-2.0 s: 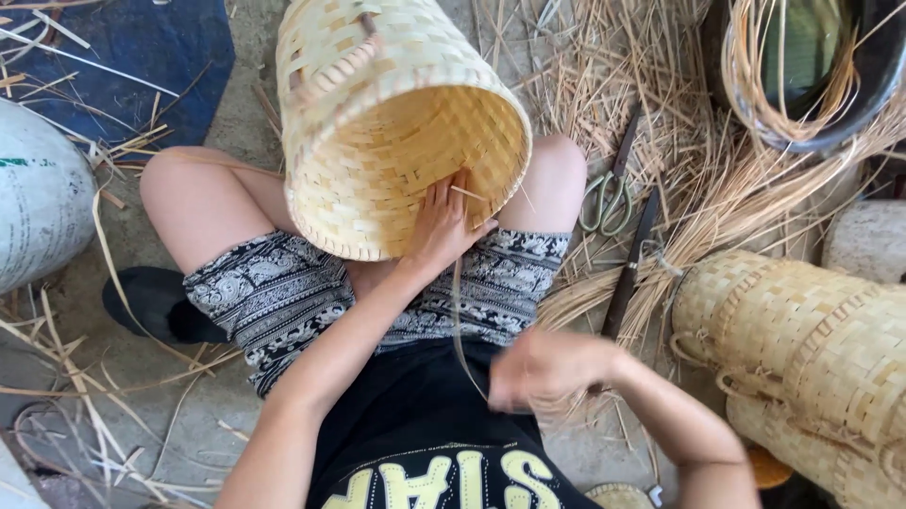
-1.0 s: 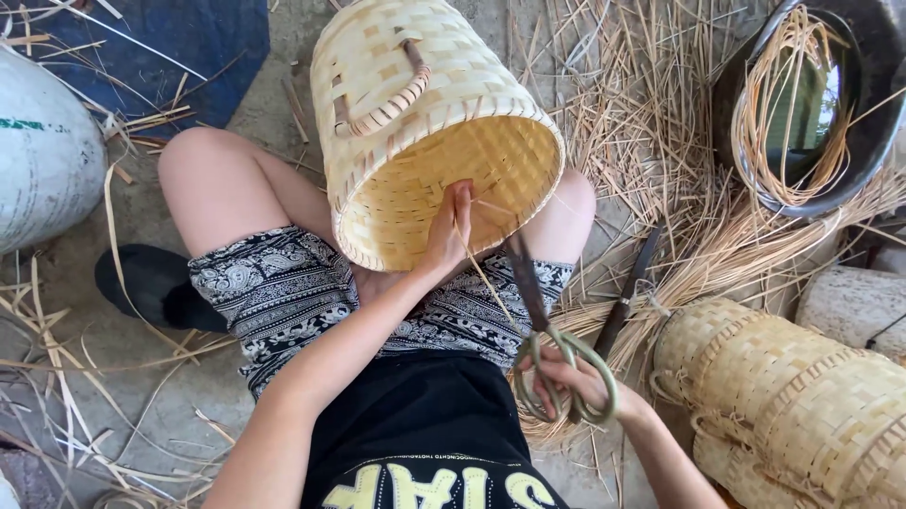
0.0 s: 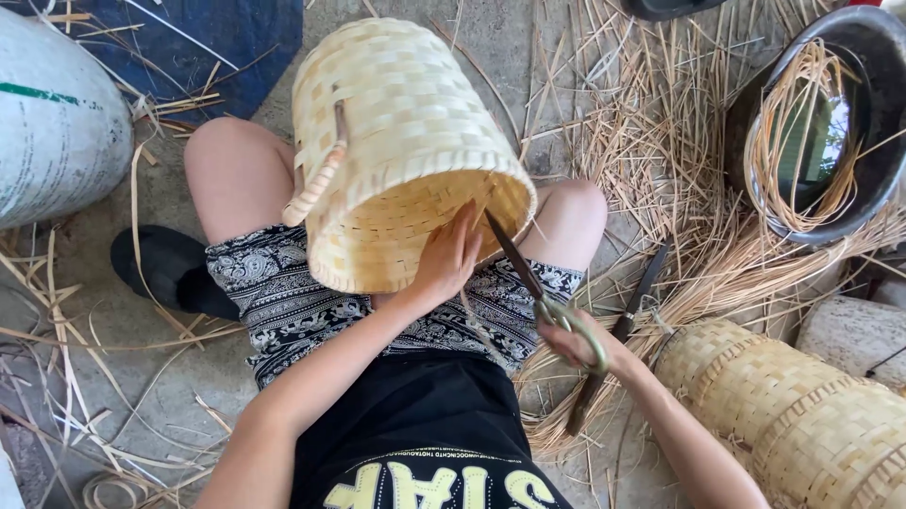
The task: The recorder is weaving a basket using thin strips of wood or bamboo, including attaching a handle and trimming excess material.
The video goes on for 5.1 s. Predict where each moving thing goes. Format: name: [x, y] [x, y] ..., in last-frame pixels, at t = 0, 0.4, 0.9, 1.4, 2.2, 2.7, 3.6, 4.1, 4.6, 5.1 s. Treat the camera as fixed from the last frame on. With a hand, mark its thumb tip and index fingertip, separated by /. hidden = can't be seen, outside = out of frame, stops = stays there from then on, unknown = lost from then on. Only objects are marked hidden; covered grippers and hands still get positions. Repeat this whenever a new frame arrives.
woven bamboo basket with handles: [408, 156] [357, 104] [370, 82] [370, 39] [396, 85] [411, 131] [436, 151] [448, 147] [450, 140] [438, 130]
large scissors with green handles: [549, 304] [638, 273] [607, 252] stops
thin bamboo binding strip: [477, 325] [441, 338] [441, 338] [459, 269] [493, 138] [706, 249] [679, 383] [426, 320] [309, 67] [359, 33]
left hand: [481, 238]/[470, 202] [438, 214]/[449, 188] [285, 21]/[301, 18] [345, 163]/[349, 153] outside outside [370, 153]/[388, 150] [403, 131]/[433, 133] [421, 81]/[452, 74] [415, 99]/[439, 91]
right hand: [545, 327]/[556, 340] [610, 280]/[603, 295] [579, 272]/[570, 265] [533, 312]/[512, 304] [569, 283]/[554, 291] [666, 288]/[656, 286] [544, 186]/[540, 180] [476, 163]/[484, 159] [431, 241]/[435, 226] [439, 136]/[445, 122]

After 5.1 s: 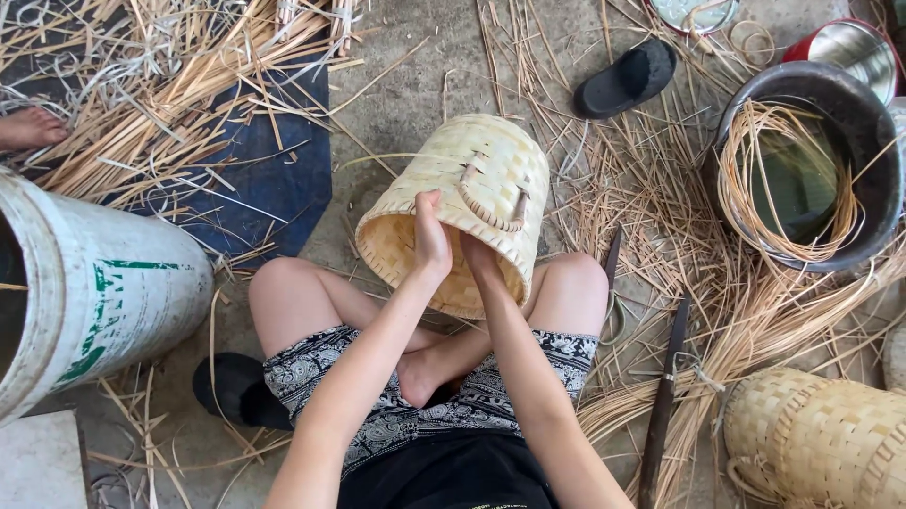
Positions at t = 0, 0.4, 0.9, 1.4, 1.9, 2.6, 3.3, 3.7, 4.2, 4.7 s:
woven bamboo basket with handles: [456, 212] [460, 210] [456, 210] [456, 231] [460, 214] [451, 215] stops
thin bamboo binding strip: [389, 157] [417, 222] [460, 327] [472, 232] [477, 207] [471, 216] [472, 213] [476, 215] [475, 213] [471, 224]
left hand: [431, 193]/[450, 183] [429, 193]/[452, 190] [410, 184]/[433, 179] [412, 220]/[441, 214] [412, 197]/[430, 207] [409, 198]/[430, 206] [416, 200]/[430, 204] [418, 202]/[432, 208] [414, 203]/[436, 211] [418, 202]/[440, 209]
right hand: [463, 217]/[466, 206] [458, 227]/[463, 216] [459, 339]/[447, 332] [513, 178]/[479, 185] [481, 226]/[481, 221] [458, 236]/[458, 230] stops

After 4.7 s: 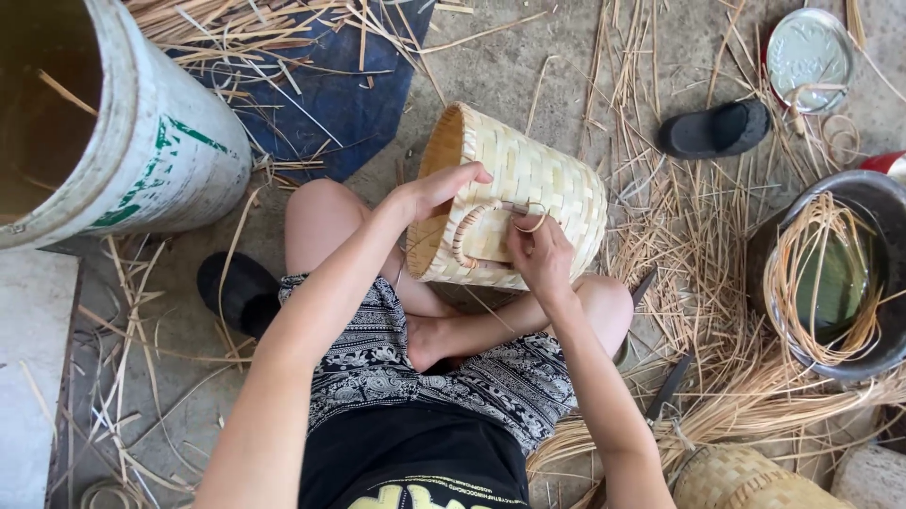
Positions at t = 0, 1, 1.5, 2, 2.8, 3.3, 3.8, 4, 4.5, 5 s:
woven bamboo basket with handles: [505, 198] [501, 169] [473, 184] [475, 214] [492, 216] [486, 217] [488, 221] [477, 220] [473, 221] [459, 249]
thin bamboo binding strip: [531, 216] [499, 284] [485, 313] [504, 253] [534, 158] [534, 185] [534, 220] [534, 238] [537, 247] [539, 255]
left hand: [488, 175]/[500, 190] [490, 200]/[507, 192] [479, 149]/[505, 144] [507, 109]/[520, 113] [548, 109]/[531, 97] [534, 113]/[552, 126] [502, 162]/[524, 178] [480, 160]/[502, 177] [477, 160]/[495, 176] [492, 184]/[507, 193]
right hand: [514, 225]/[521, 221] [469, 233]/[472, 217] [551, 340]/[560, 315] [611, 324]/[604, 323] [523, 175]/[519, 168] [523, 201]/[545, 173] [527, 243]/[527, 221] [584, 242]/[578, 219] [539, 278]/[538, 262] [552, 292]/[560, 275]

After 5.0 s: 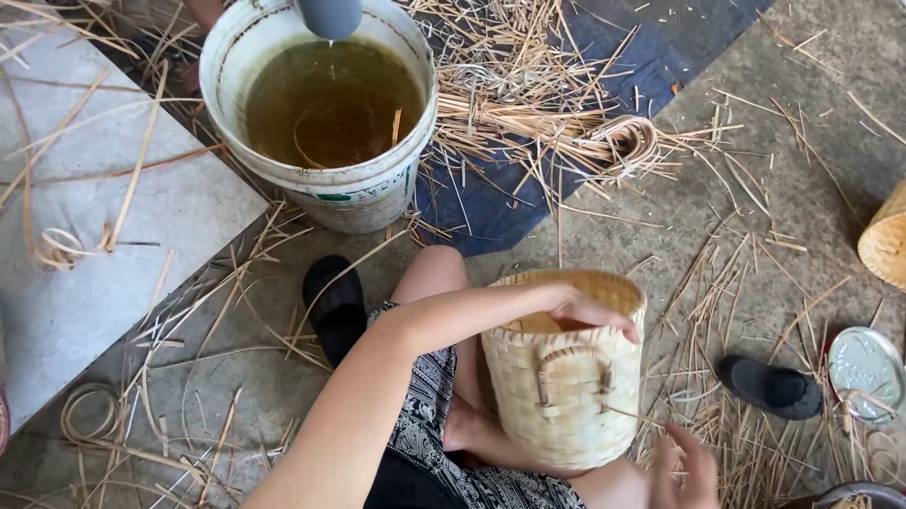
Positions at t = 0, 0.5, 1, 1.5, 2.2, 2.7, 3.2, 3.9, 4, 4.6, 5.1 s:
woven bamboo basket with handles: [563, 368] [566, 374] [570, 382] [564, 379] [573, 380] [568, 376] [559, 362] [576, 359] [574, 357] [605, 338] [615, 373]
thin bamboo binding strip: [633, 416] [598, 405] [593, 398] [576, 396] [585, 401] [591, 410] [565, 402] [522, 389] [518, 385] [543, 391] [558, 394]
left hand: [630, 339]/[624, 353] [617, 365]/[608, 383] [622, 367]/[628, 327] [573, 388]/[631, 331] [597, 409]/[644, 329] [605, 369]/[615, 319] [600, 339]/[588, 341] [608, 343]/[602, 347] [607, 345]/[600, 350] [553, 407]/[547, 405] [537, 428]/[536, 424]
right hand: [630, 454]/[639, 445] [578, 416]/[581, 417] [581, 410]/[573, 413] [562, 409]/[565, 415] [571, 416]/[577, 423] [602, 432]/[600, 434] unknown

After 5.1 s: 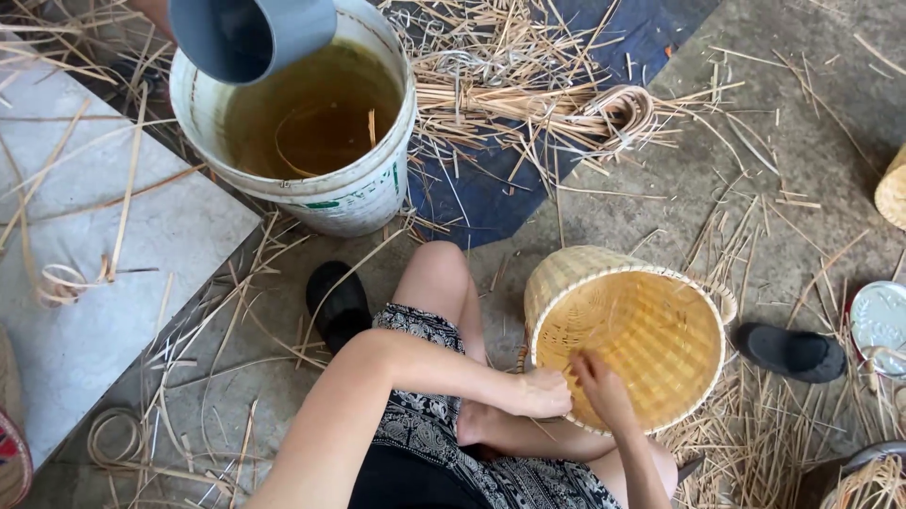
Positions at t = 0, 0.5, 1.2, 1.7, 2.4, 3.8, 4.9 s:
woven bamboo basket with handles: [626, 339] [625, 341] [607, 330] [601, 330] [625, 271] [625, 333] [601, 337]
thin bamboo binding strip: [569, 368] [654, 394] [561, 387] [563, 380] [689, 361] hidden [619, 434]
left hand: [554, 403]/[553, 400] [543, 388]/[550, 380] [528, 403]/[549, 392] [528, 400]/[547, 389] [596, 353]/[582, 343] [619, 321]/[613, 323] [598, 312]/[595, 315]
right hand: [584, 356]/[579, 352] [712, 392]/[703, 390] [575, 401]/[577, 403] [583, 404]/[585, 399] [702, 365]/[702, 366] [661, 498]/[638, 465] [650, 392]/[654, 377]

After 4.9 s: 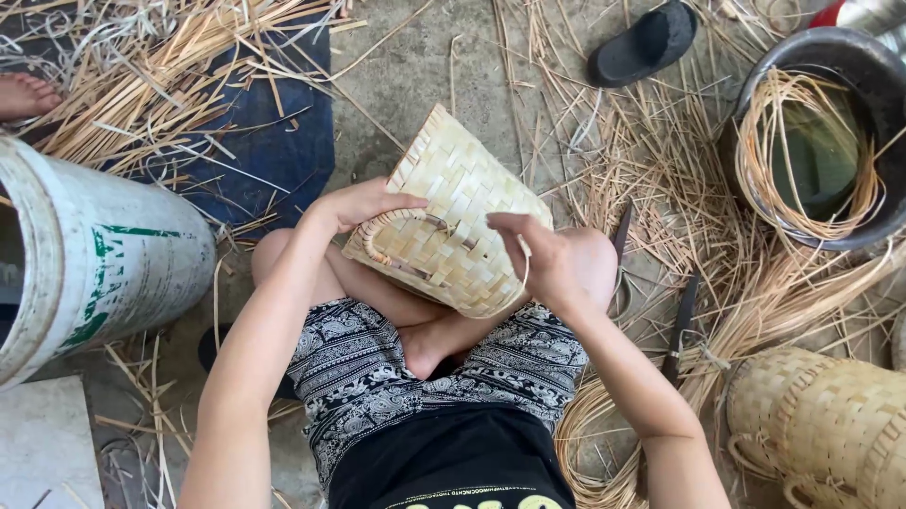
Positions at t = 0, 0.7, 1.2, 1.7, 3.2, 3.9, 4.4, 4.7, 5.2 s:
woven bamboo basket with handles: [450, 215] [446, 226] [441, 237] [429, 239] [460, 161] [475, 172] [473, 187] stops
thin bamboo binding strip: [517, 290] [454, 326] [428, 266] [478, 266] [458, 183] [510, 207] [477, 238] [474, 244] [478, 235]
left hand: [422, 203]/[433, 199] [421, 202]/[427, 207] [422, 203]/[436, 202] [429, 215]/[436, 211] [465, 260]/[466, 250] [465, 272]/[463, 253] [464, 288]/[463, 267] [459, 293]/[465, 270] [455, 296]/[460, 267]
right hand: [511, 231]/[500, 217] [483, 272]/[461, 259] [462, 259]/[446, 254] [455, 231]/[434, 217] [462, 224]/[471, 223] [496, 242]/[500, 212] [472, 209]/[472, 213] [473, 218]/[475, 226] [476, 215]/[477, 225]

